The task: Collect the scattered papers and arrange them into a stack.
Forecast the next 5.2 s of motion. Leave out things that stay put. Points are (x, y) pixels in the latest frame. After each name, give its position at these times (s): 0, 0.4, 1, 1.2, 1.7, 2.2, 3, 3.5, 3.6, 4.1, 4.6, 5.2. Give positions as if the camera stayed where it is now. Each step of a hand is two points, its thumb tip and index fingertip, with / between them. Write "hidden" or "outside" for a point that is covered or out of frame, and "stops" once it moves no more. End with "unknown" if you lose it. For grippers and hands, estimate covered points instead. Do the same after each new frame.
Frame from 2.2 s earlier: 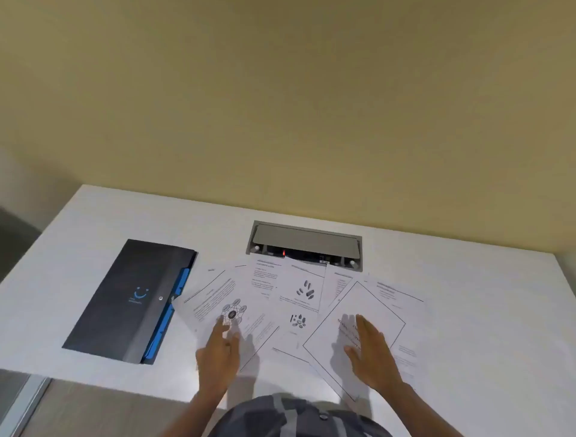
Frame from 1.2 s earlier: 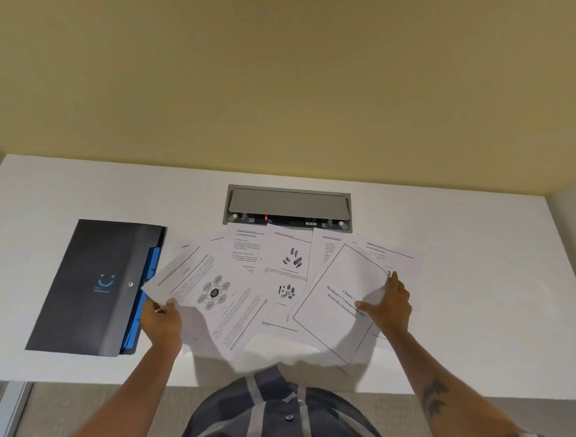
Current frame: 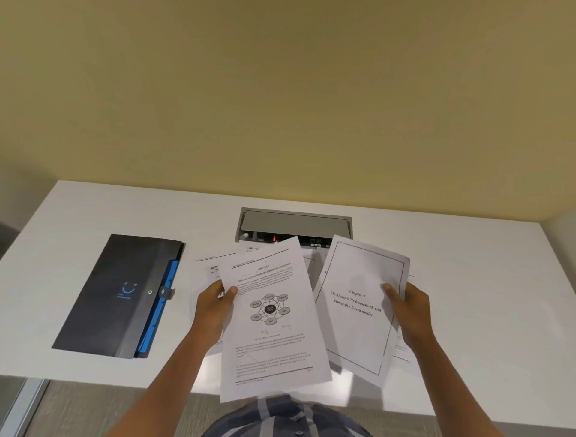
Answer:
papers with bordered chapter title page: (358, 306) (404, 256) (302, 320) (297, 327) (291, 328) (288, 332) (288, 343) (294, 329) (295, 326) (299, 324) (297, 341) (283, 353)
sheet with circular network diagram: (271, 317) (272, 323) (246, 330) (244, 336) hidden hidden hidden hidden hidden hidden hidden hidden
sheet with lists and text: (403, 324) (403, 324) (403, 324) (403, 324) (403, 324) (403, 324) (439, 309) (435, 326) (443, 326) (515, 377) hidden hidden
sheet with printed table: (335, 267) (335, 267) (335, 267) (335, 267) (335, 267) (335, 267) (335, 267) (335, 267) (335, 267) (335, 267) (335, 267) (355, 300)
left hand: (236, 286)/(236, 283) (235, 289)/(236, 285) (241, 287)/(246, 282) (244, 294)/(250, 288) (235, 284)/(247, 285) (259, 307)/(255, 296) (258, 325)/(257, 317) (263, 310)/(265, 304) (264, 306)/(267, 303) (270, 299)/(271, 291) (265, 318)/(267, 312) (246, 338)/(248, 333)
right hand: (384, 286)/(386, 295) (443, 229)/(444, 238) (323, 283)/(327, 281) (318, 288)/(324, 289) (307, 296)/(326, 271) (329, 289)/(339, 275) (400, 314)/(416, 277) (411, 320)/(416, 313) (416, 310)/(416, 308) (383, 294)/(372, 292) (349, 289)/(342, 295) (358, 305)/(374, 263)

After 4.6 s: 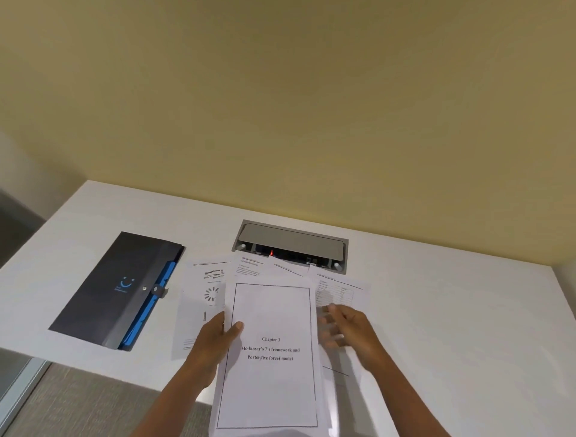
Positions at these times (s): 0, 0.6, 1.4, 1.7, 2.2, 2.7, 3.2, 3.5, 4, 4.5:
papers with bordered chapter title page: (271, 353) (258, 363) (260, 341) (264, 349) (250, 352) (223, 369) (221, 361) (226, 345) (228, 352) (228, 353)
sheet with printed table: (340, 320) (330, 318) (330, 318) (316, 328) hidden hidden hidden hidden hidden hidden
sheet with two dark petal illustrations: (290, 269) (290, 269) (290, 269) (290, 269) (290, 269) (276, 306) (285, 315) (295, 321) (282, 332) hidden
left hand: (240, 324)/(243, 318) (220, 342)/(222, 337) (224, 315)/(228, 312) (228, 323)/(235, 320) (215, 330)/(219, 327) (179, 355)/(185, 348) (179, 347)/(183, 340) (183, 331)/(189, 321) (187, 333)/(193, 328) (188, 337)/(186, 337)
right hand: (327, 306)/(320, 312) (340, 327)/(362, 286) (346, 305)/(343, 297) (313, 314)/(303, 307) (290, 305)/(282, 319) (292, 319)/(317, 279) (305, 319)/(308, 311) (310, 313)/(305, 312) (279, 320)/(268, 312) (251, 327)/(246, 321)

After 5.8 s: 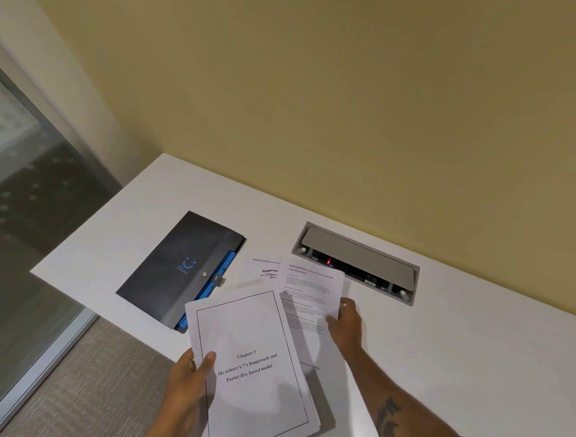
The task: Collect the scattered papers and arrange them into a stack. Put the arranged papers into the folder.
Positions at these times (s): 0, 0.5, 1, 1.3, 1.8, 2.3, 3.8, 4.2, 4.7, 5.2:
papers with bordered chapter title page: (251, 367) (256, 347) (264, 354) (259, 355) (228, 358) (225, 350) (306, 339) (325, 322) (320, 322) (322, 336)
sheet with text paragraphs: (309, 308) (324, 325) (313, 342) hidden hidden hidden hidden hidden hidden hidden
sheet with sketch and radial illustration: (264, 273) (264, 273) (264, 273) (264, 273) (275, 295) (276, 303) hidden hidden hidden hidden
left hand: (212, 357)/(212, 346) (219, 332)/(223, 321) (227, 336)/(224, 345) (222, 346)/(220, 338) (192, 359)/(190, 349) (189, 349)/(187, 340) (269, 313)/(270, 308) (289, 310)/(287, 302) (286, 315)/(282, 296) (228, 307)/(230, 300)
right hand: (329, 320)/(338, 307) (342, 314)/(337, 309) (303, 323)/(295, 315) (291, 314)/(281, 315) (278, 298)/(299, 256) (290, 312)/(298, 291) (335, 332)/(339, 319) (351, 334)/(362, 317) (344, 335)/(348, 321) (344, 345)/(350, 334)

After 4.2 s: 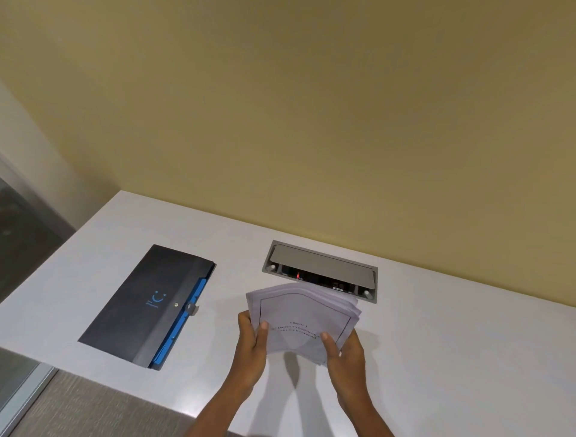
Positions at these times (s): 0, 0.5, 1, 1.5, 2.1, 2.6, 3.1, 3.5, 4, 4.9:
black and blue smiley folder: (149, 305) (149, 305) (149, 305) (148, 301) (154, 301) (224, 321) (271, 331) (289, 341) stops
papers with bordered chapter title page: (300, 326) (296, 328) (300, 344) (307, 360) (319, 345) (328, 314) (310, 337) (303, 338) (287, 336) (315, 348)
left hand: (266, 321)/(263, 314) (263, 328)/(258, 310) (206, 332)/(207, 325) (171, 342)/(153, 316) (168, 323)/(161, 298) (215, 335)/(222, 308) (270, 345)/(269, 320) (279, 350)/(274, 334) (279, 350)/(278, 330) (312, 357)/(308, 343)
right hand: (324, 333)/(332, 316) (319, 337)/(321, 323) (321, 348)/(325, 337) (326, 368)/(332, 366) (338, 358)/(343, 355) (355, 324)/(356, 318) (327, 327)/(332, 320) (313, 323)/(317, 317) (286, 331)/(291, 328) (323, 339)/(322, 340)

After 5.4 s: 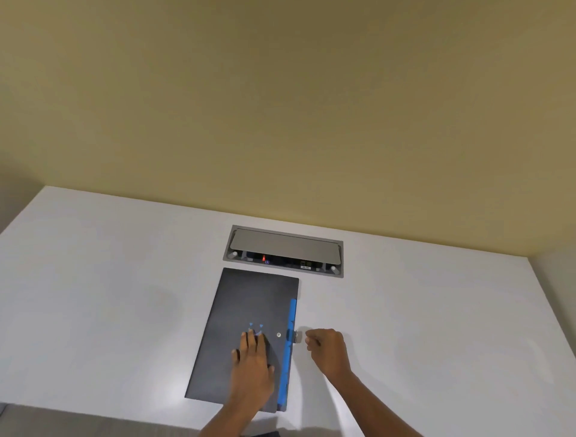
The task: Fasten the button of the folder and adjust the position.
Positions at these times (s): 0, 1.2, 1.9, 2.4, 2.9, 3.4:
black and blue smiley folder: (247, 337) (247, 336) (251, 336) (226, 339) (160, 307) (175, 256)
left hand: (272, 363)/(259, 331) (243, 370)/(223, 335) (205, 355)/(189, 327) (180, 348)/(186, 336) (115, 317)/(119, 313) (142, 260)/(140, 256)
right hand: (313, 340)/(310, 340) (277, 328)/(282, 329) (292, 331)/(296, 334) (272, 343)/(264, 344) (196, 310)/(196, 304) (196, 270)/(210, 255)

